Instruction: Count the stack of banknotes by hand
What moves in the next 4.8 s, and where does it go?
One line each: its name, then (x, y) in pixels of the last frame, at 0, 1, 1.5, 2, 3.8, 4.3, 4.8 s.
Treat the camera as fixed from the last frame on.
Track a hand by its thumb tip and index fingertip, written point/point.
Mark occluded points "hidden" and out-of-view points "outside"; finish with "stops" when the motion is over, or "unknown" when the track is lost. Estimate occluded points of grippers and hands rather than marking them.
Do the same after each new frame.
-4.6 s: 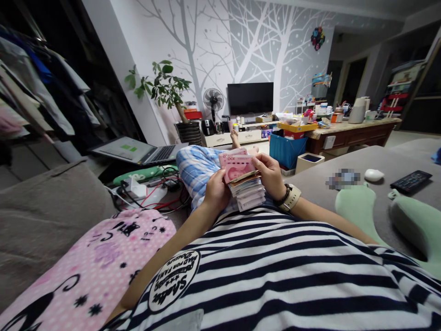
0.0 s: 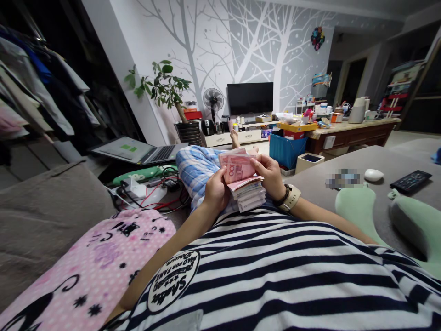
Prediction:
right hand: (245, 156)/(257, 170) (244, 158)/(251, 168) (247, 155)/(253, 169) (252, 152)/(253, 169) (247, 154)/(254, 168) (248, 154)/(254, 167) (253, 152)/(254, 170)

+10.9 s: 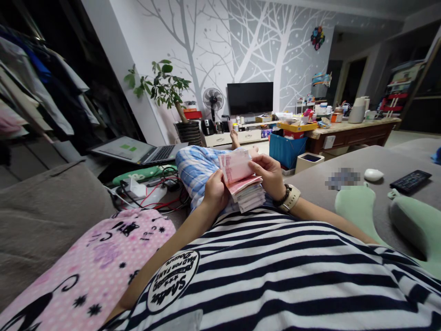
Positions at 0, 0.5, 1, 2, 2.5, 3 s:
right hand: (242, 161)/(249, 165) (243, 160)/(252, 168) (251, 154)/(252, 168) (243, 158)/(255, 170) stops

